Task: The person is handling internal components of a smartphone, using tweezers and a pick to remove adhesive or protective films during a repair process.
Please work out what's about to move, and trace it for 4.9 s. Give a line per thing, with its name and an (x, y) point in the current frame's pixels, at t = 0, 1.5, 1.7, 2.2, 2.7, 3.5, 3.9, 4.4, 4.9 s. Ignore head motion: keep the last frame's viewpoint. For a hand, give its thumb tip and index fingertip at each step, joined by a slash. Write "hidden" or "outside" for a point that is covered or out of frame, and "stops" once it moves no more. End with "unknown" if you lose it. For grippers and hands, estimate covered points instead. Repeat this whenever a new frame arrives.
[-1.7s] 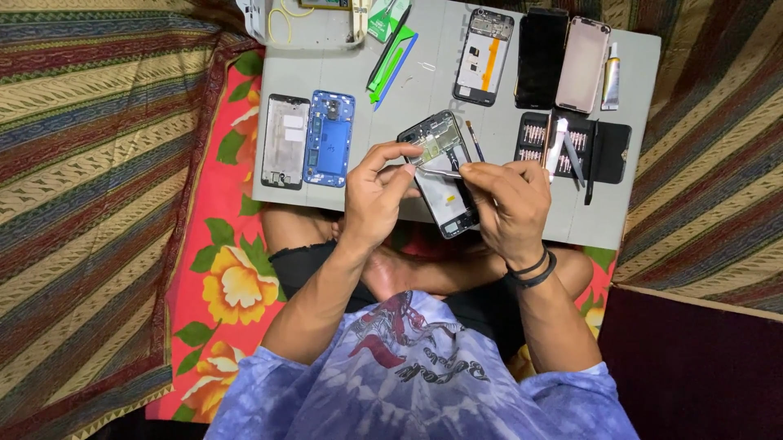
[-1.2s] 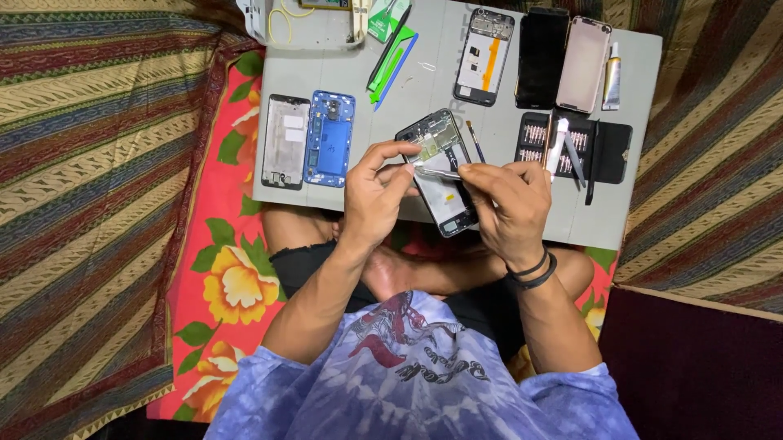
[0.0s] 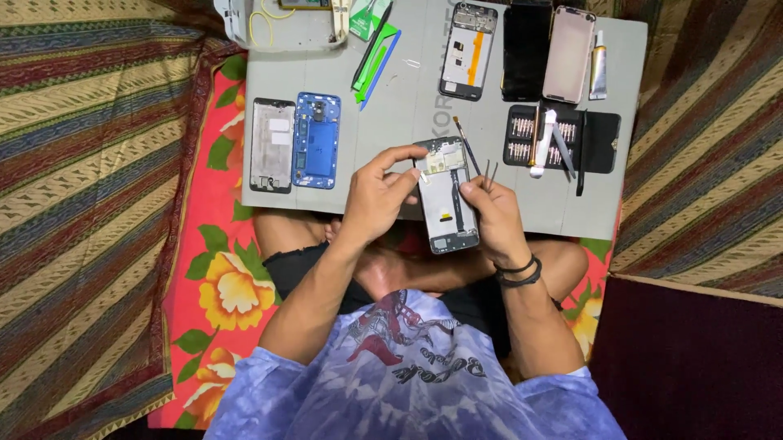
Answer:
left hand: (414, 177)/(424, 156) (419, 172)/(418, 168) (417, 174)/(415, 172) (418, 162)/(414, 159) (418, 163)/(411, 161) (417, 161)/(411, 159) (415, 160)/(409, 161) (418, 162)/(410, 161) (420, 170)/(413, 152)
right hand: (467, 187)/(467, 198) (459, 190)/(457, 205) stops

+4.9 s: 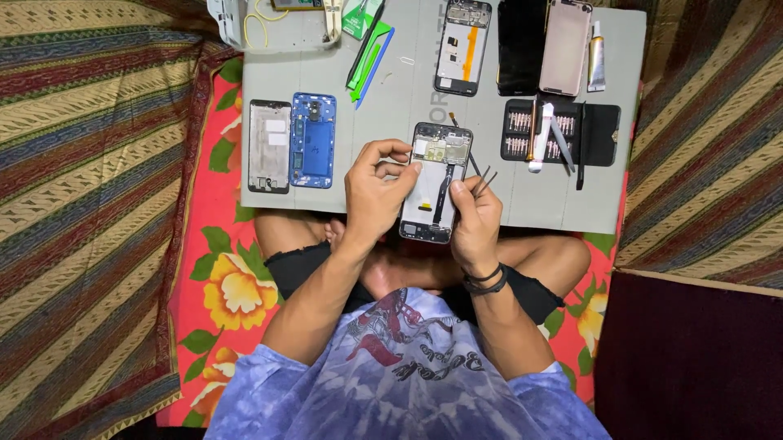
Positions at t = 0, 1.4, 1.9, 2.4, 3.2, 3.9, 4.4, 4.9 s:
opened black smartphone with exposed circuit board: (436, 182) (436, 186) (435, 187) (433, 189) (422, 196) (396, 180) stops
metal tweezers: (482, 186) (483, 188) (482, 189) (482, 190) (490, 166) (495, 149) (493, 141) (493, 140)
left hand: (415, 167)/(408, 149) (412, 164)/(408, 142) (411, 163)/(407, 142) (410, 163)/(405, 145) (415, 185)/(422, 179) (391, 165)/(393, 163) stops
right hand: (453, 184)/(451, 205) (453, 187)/(452, 208) (452, 189)/(452, 209) (452, 190)/(453, 210) (442, 191)/(443, 207) (498, 157)/(499, 150) (498, 147)/(497, 141) (498, 147)/(499, 141)

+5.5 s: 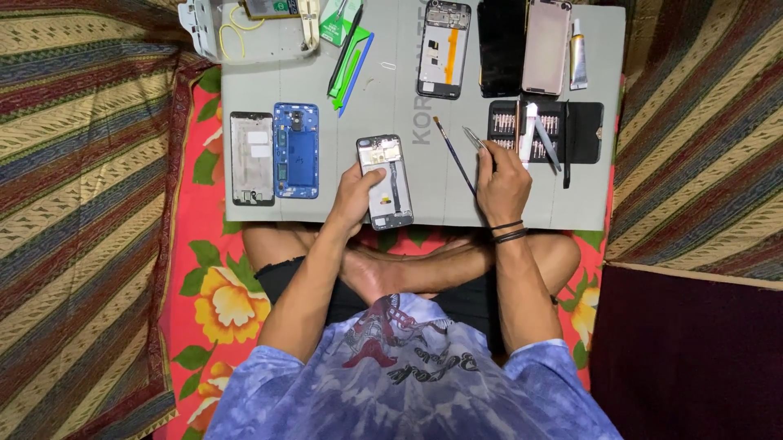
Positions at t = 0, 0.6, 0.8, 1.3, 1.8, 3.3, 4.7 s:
opened black smartphone with exposed circuit board: (384, 182) (385, 184) (385, 184) (384, 183) (386, 184) (443, 240) (422, 221)
metal tweezers: (477, 142) (477, 145) (478, 145) (480, 147) (481, 150) (403, 256) (461, 213)
left hand: (380, 170)/(382, 166) (381, 170)/(383, 168) (381, 170)/(383, 168) (381, 170)/(382, 169) (382, 172)/(383, 170) (436, 247)/(446, 217) (414, 223)/(421, 195)
right hand: (484, 150)/(484, 144) (483, 151)/(484, 145) (483, 150)/(483, 145) (485, 153)/(486, 147) (486, 154)/(486, 149) (464, 224)/(449, 217) (510, 176)/(505, 157)

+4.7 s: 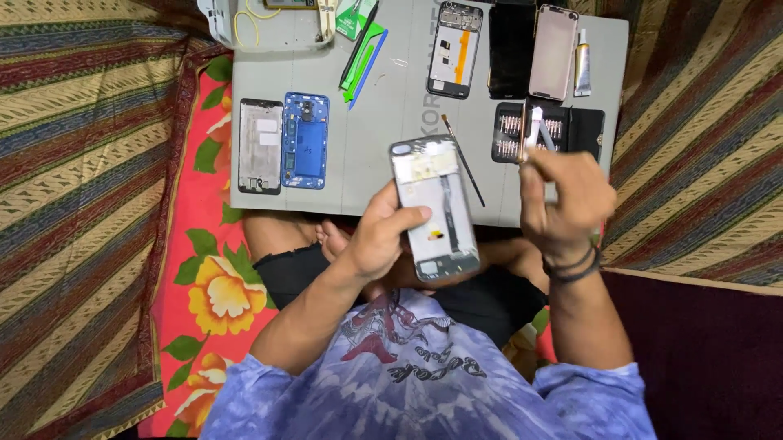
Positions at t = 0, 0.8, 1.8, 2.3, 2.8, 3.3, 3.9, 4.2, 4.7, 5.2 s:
opened black smartphone with exposed circuit board: (434, 208) (394, 190) (411, 204) (424, 212) (429, 232) stops
metal tweezers: (546, 139) (486, 143) (467, 151) stops
copper-colored precision screwdriver: (524, 128) (524, 128) (534, 115) (465, 169) (461, 202) (454, 207) stops
left hand: (427, 209)/(433, 182) (392, 197)/(395, 157) (374, 165)/(425, 167) (370, 156)/(448, 149) (380, 172)/(469, 165) (382, 173)/(467, 169) (375, 178)/(447, 164) (376, 178)/(445, 161) (385, 174)/(472, 169) (387, 174)/(463, 169)
right hand: (525, 164)/(520, 146) (478, 154)/(488, 147) (533, 119)/(543, 104) (487, 168)/(469, 163) (458, 213)/(468, 199) (452, 218)/(465, 205) (454, 215)/(460, 198) (455, 217)/(459, 199) (450, 219)/(458, 201) (448, 217)/(456, 199)

